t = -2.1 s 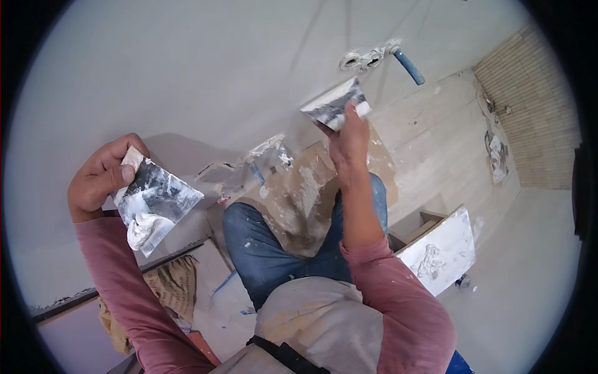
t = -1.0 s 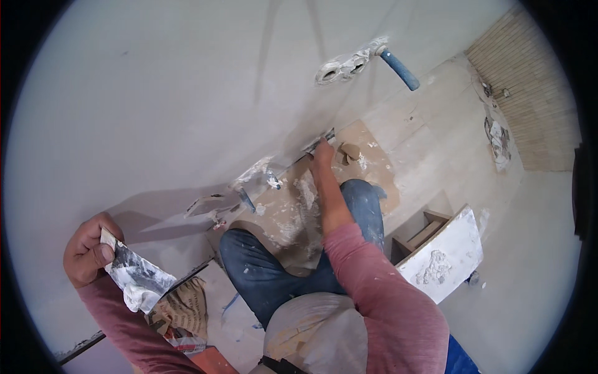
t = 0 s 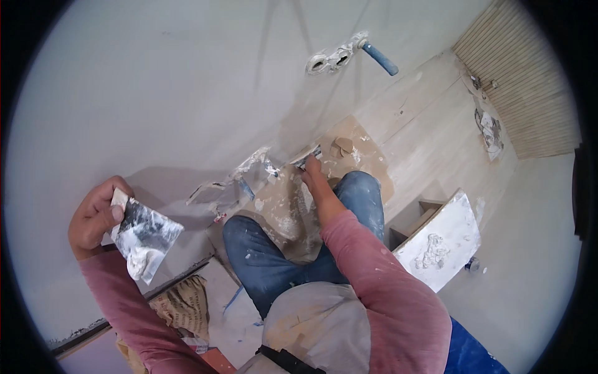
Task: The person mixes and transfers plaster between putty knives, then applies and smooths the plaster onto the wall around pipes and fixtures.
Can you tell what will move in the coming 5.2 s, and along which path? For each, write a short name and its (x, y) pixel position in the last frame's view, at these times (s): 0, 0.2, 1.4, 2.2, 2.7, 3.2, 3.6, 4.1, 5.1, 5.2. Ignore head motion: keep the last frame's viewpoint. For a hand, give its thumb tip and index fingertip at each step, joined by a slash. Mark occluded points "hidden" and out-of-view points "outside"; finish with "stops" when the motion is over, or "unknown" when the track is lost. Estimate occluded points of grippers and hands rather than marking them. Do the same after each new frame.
metal putty knife with plaster lump: (145, 236) (146, 235) (153, 216) (258, 240) (262, 267) (270, 270) (216, 246) (97, 254) (109, 254) (109, 254)
metal putty knife: (306, 156) (310, 155) (322, 177) (287, 271) (287, 276) (288, 285) (297, 247) (325, 104) (305, 80) (293, 77)
left hand: (120, 212)/(125, 207) (124, 209)/(125, 206) (135, 199)/(148, 189) (247, 245)/(249, 238) (243, 249)/(251, 240) (259, 250)/(270, 242) (194, 234)/(198, 223) (72, 235)/(82, 221) (85, 235)/(94, 222) (84, 234)/(93, 222)
right hand: (309, 153)/(307, 151) (311, 150)/(308, 149) (332, 180)/(323, 169) (309, 277)/(285, 281) (323, 278)/(289, 290) (324, 293)/(285, 307) (332, 244)/(305, 247) (330, 114)/(333, 98) (299, 89)/(313, 70) (284, 88)/(301, 66)

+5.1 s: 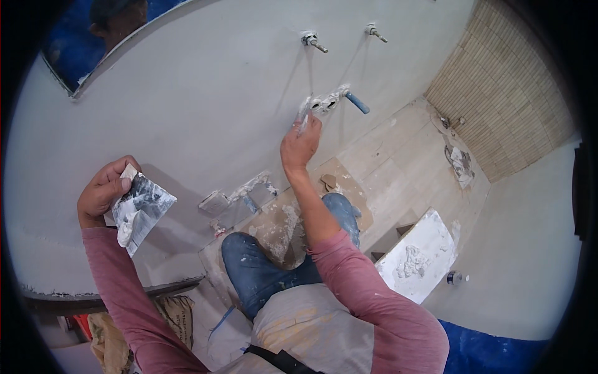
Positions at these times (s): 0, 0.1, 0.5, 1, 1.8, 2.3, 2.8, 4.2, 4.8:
metal putty knife: (304, 116) (296, 112) (306, 123) (310, 99) (304, 124) (287, 146) (302, 128) (282, 137) (241, 147)
left hand: (128, 180)/(134, 179) (128, 180)/(134, 179) (127, 181)/(131, 178) (128, 180)/(134, 178) (127, 183)/(132, 181) (125, 182)/(129, 180) (125, 184)/(129, 184) (126, 181)/(130, 179) (119, 186)/(122, 183)
right hand: (299, 122)/(309, 109) (290, 119)/(302, 105) (304, 127)/(305, 121) (304, 106)/(313, 105) (300, 131)/(307, 115) (285, 154)/(289, 133) (304, 143)/(303, 121) (287, 155)/(287, 130) (257, 163)/(253, 135)

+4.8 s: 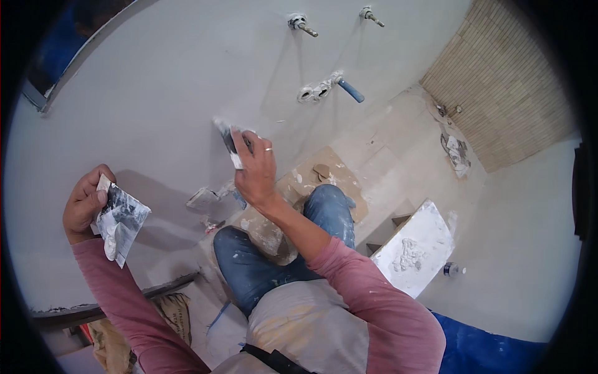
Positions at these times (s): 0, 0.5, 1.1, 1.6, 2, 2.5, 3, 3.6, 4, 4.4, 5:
metal putty knife: (231, 141) (299, 120) (311, 142) (279, 140) (312, 138) (288, 126) (299, 116) (250, 122) (301, 120) (251, 148) (276, 131)
right hand: (249, 157)/(242, 128) (298, 131)/(298, 114) (305, 145)/(312, 132) (276, 143)/(286, 131) (311, 137)/(313, 134) (276, 131)/(293, 123) (290, 123)/(298, 114) (254, 140)/(258, 119) (298, 132)/(304, 112) (254, 163)/(257, 144) (273, 134)/(286, 134)

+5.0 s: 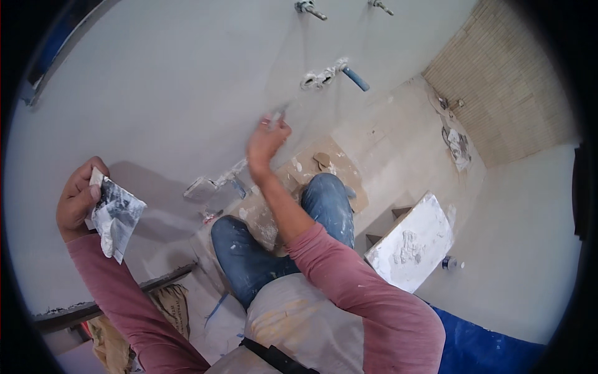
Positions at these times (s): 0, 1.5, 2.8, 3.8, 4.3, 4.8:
metal putty knife: (277, 117) (285, 142) (276, 153) (286, 149) (282, 137) (296, 149)
right hand: (273, 120)/(287, 119) (288, 137)/(284, 139) (281, 146)/(270, 149) (291, 144)/(286, 142) (286, 130)/(280, 127) (301, 145)/(298, 141)

